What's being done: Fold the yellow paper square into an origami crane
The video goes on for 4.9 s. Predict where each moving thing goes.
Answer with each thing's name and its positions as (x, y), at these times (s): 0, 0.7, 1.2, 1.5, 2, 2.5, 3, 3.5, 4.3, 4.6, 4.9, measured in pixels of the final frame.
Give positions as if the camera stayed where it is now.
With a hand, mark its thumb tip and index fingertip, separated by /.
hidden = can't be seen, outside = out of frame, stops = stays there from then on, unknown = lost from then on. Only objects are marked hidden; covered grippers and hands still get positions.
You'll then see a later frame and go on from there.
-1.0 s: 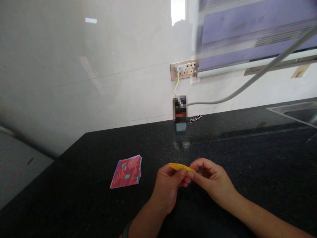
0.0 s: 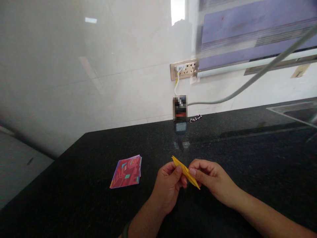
left hand: (183, 166)/(185, 171) (188, 170)/(188, 168) (185, 169)/(184, 166) (185, 169)/(180, 162) (183, 169)/(181, 165) (186, 169)/(187, 168) (188, 170)/(188, 171) (186, 171)/(185, 170) (187, 172)/(185, 171) stops
right hand: (190, 170)/(190, 178) (196, 171)/(190, 173) (190, 174)/(189, 171) (193, 168)/(190, 168) (197, 168)/(190, 166) (194, 166)/(191, 169) (190, 171)/(190, 173) (190, 169)/(190, 171) (192, 172)/(189, 172) (196, 174)/(190, 177) (196, 174)/(190, 177)

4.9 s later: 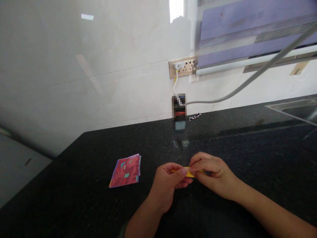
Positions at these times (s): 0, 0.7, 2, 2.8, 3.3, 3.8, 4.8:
left hand: (187, 169)/(186, 170) (189, 170)/(187, 170) (189, 170)/(187, 169) (181, 162)/(185, 165) (186, 168)/(186, 165) (186, 171)/(182, 165) (188, 172)/(191, 169)
right hand: (195, 172)/(189, 175) (192, 169)/(188, 172) (193, 169)/(189, 173) (193, 164)/(189, 170) (194, 168)/(191, 170) (194, 177)/(189, 179) (193, 170)/(190, 169)

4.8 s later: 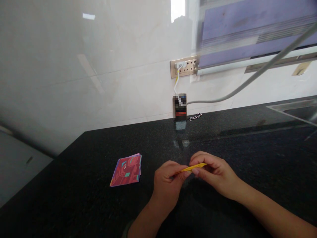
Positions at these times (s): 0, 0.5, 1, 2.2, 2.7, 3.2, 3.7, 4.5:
yellow folded origami paper: (192, 168) (192, 171) (189, 167) (187, 172) (188, 172) (190, 175) (191, 177) (189, 175)
left hand: (189, 171)/(192, 169) (189, 173)/(191, 174) (184, 166)/(187, 172) (187, 168)/(188, 173) (187, 166)/(187, 175) (189, 169)/(187, 180) (191, 171)/(189, 176) (186, 169)/(186, 180)
right hand: (194, 170)/(191, 169) (193, 169)/(193, 174) (189, 175)/(189, 171) (189, 174)/(188, 176) (189, 168)/(188, 176) (189, 171)/(190, 177) (189, 171)/(191, 178) (185, 181)/(195, 188)

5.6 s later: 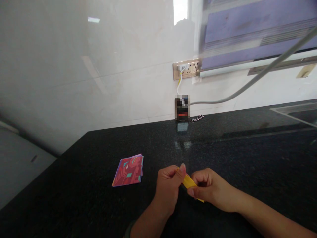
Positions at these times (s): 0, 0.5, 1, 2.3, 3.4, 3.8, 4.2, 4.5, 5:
yellow folded origami paper: (190, 183) (189, 175) (173, 163) (190, 175) (191, 176) (190, 175) (192, 174) (192, 181) (195, 185)
left hand: (184, 166)/(190, 181) (187, 168)/(189, 176) (170, 157)/(172, 163) (186, 172)/(190, 168) (191, 172)/(188, 171) (190, 172)/(182, 165) (192, 173)/(189, 167) (191, 172)/(191, 175) (194, 175)/(193, 179)
right hand: (188, 192)/(199, 195) (187, 181)/(194, 188) (192, 165)/(195, 173) (194, 174)/(191, 171) (193, 171)/(193, 174) (191, 172)/(194, 171) (191, 170)/(193, 175) (191, 174)/(193, 180) (190, 182)/(197, 188)

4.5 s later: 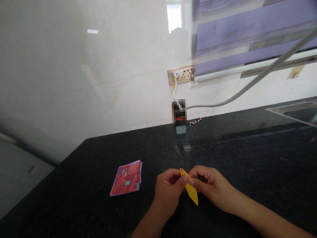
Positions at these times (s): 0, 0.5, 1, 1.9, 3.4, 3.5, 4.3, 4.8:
yellow folded origami paper: (190, 187) (193, 191) (191, 183) (185, 178) (187, 174) (187, 173) (185, 170) (185, 176)
left hand: (188, 177)/(188, 180) (191, 180)/(190, 185) (189, 179)/(185, 186) (183, 170)/(189, 178) (188, 184)/(188, 181) (188, 182)/(188, 182) (187, 176)/(178, 163) (186, 175)/(186, 173)
right hand: (189, 180)/(191, 186) (188, 188)/(195, 194) (186, 189)/(198, 197) (190, 186)/(183, 179) (191, 180)/(191, 183) (190, 179)/(191, 183) (187, 173)/(187, 171) (188, 177)/(188, 182)

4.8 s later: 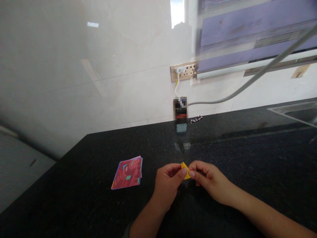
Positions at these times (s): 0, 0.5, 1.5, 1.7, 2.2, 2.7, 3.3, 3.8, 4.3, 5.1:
yellow folded origami paper: (186, 171) (187, 171) (188, 177) (188, 173) (187, 175) (187, 174) (185, 167) (186, 167) (189, 167) (188, 171)
left hand: (187, 170)/(187, 169) (188, 171)/(189, 172) (185, 168)/(185, 179) (189, 172)/(189, 177) (191, 177)/(189, 184) (189, 174)/(189, 180) (187, 169)/(188, 172) (183, 167)/(188, 175) (186, 171)/(185, 173) (185, 175)/(189, 176)
right hand: (189, 172)/(189, 177) (187, 179)/(192, 188) (184, 185)/(193, 198) (185, 181)/(192, 194) (187, 182)/(195, 198) (186, 182)/(196, 194) (189, 174)/(190, 184) (190, 174)/(190, 178) (192, 171)/(195, 176) (195, 176)/(188, 176)

